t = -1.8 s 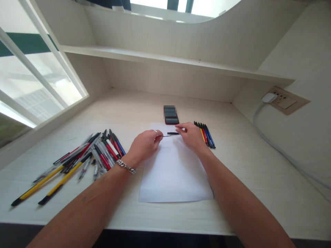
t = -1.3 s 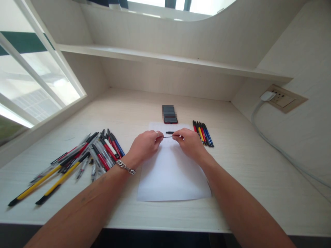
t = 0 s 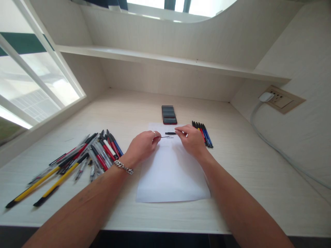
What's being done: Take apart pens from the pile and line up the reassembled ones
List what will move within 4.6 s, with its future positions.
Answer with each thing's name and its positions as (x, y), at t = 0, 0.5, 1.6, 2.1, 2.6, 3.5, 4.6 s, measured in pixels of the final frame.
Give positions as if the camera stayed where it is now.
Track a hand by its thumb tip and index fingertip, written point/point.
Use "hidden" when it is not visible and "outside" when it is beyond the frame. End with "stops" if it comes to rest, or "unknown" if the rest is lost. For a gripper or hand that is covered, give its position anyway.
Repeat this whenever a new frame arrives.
red pen barrel: hidden hidden hidden (168, 145) (169, 145) (164, 138) (168, 144)
thin ink refill: (165, 137) (168, 138) (171, 140) stops
left hand: (159, 138)/(160, 139) (161, 139)/(163, 140) (160, 139)/(167, 135) (165, 144)/(168, 145) (165, 143)/(168, 146) (163, 139)/(166, 139) (167, 145)/(169, 143)
right hand: (177, 131)/(174, 130) (177, 136)/(173, 138) (176, 135)/(172, 136) (169, 140)/(168, 144) (167, 141)/(167, 145) (175, 142)/(170, 143) (176, 143)/(171, 144)

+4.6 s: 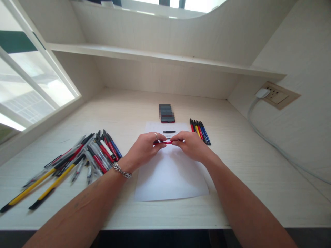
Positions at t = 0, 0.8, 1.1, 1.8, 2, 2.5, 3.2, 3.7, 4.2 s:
red pen barrel: (165, 143) (167, 147) (168, 146) (170, 146) (171, 146) (162, 136) stops
left hand: (164, 144)/(167, 142) (163, 148)/(165, 146) (158, 141)/(160, 140) (168, 148)/(168, 146) (166, 146)/(168, 147) (157, 138)/(162, 135) (158, 138)/(161, 138) (159, 139)/(161, 139) (161, 140)/(164, 139)
right hand: (174, 141)/(169, 142) (178, 146)/(174, 148) (181, 136)/(180, 140) (184, 136)/(179, 139) (183, 137)/(179, 139) (179, 138)/(175, 141) (174, 138)/(171, 140) (175, 135)/(172, 137) (172, 137)/(169, 136)

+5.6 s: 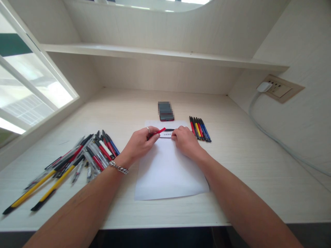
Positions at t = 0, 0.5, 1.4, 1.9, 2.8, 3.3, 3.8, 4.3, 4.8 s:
thin ink refill: (165, 138) (176, 128) (171, 135) (169, 137) (166, 132) (167, 132) stops
small metal spring: (167, 135) (167, 135) (167, 135) (167, 135) (167, 134) (177, 128) (177, 130) (175, 131) (175, 133)
left hand: (159, 135)/(161, 134) (154, 135)/(157, 134) (159, 139)/(162, 138) (157, 140)/(162, 139) (155, 137)/(157, 137) stops
right hand: (175, 136)/(174, 139) (187, 127)/(182, 129) (177, 133)/(173, 136) (174, 135)/(170, 139) (171, 133)/(170, 135) (184, 128)/(181, 130) (184, 129)/(179, 131) (182, 131)/(178, 134) (182, 131)/(178, 134)

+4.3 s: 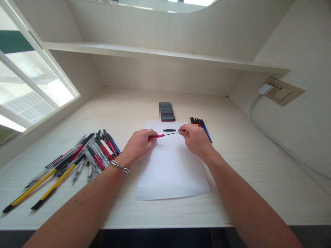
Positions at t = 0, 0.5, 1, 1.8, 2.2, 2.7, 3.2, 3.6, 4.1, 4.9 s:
black pen grip tip: (170, 130) (170, 130) (170, 130) (168, 130) (171, 130) (179, 130) (178, 131) (178, 131) (179, 131) (174, 134)
right hand: (183, 132)/(179, 134) (183, 132)/(180, 135) (179, 134)/(176, 136) (175, 130)/(172, 128) (176, 130)/(172, 131) (185, 130)/(181, 131) (185, 131)/(181, 131) (185, 131)/(181, 131) (185, 131)/(181, 132) (180, 134)/(176, 135)

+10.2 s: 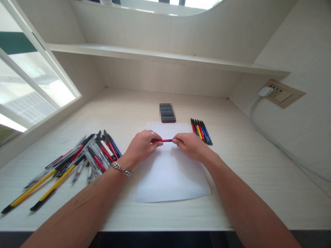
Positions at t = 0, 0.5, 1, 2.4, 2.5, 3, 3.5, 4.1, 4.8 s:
red pen barrel: (163, 141) (165, 138) (176, 131) (208, 122) (208, 122) (208, 125) (207, 124) (193, 123) (193, 125)
black pen grip tip: (171, 140) hidden hidden (192, 140) (192, 141) (191, 135) (184, 127) (177, 127) (177, 127)
left hand: (161, 142)/(162, 142) (163, 141)/(163, 138) (166, 143)/(165, 136) (164, 149)/(164, 145) stops
right hand: (175, 140)/(174, 144) (175, 139)/(174, 141) (174, 135)/(174, 139) (219, 110)/(206, 124) (216, 110)/(206, 124) (213, 111)/(201, 123) (187, 122)/(192, 126) (180, 126)/(179, 128) (178, 125)/(180, 127)

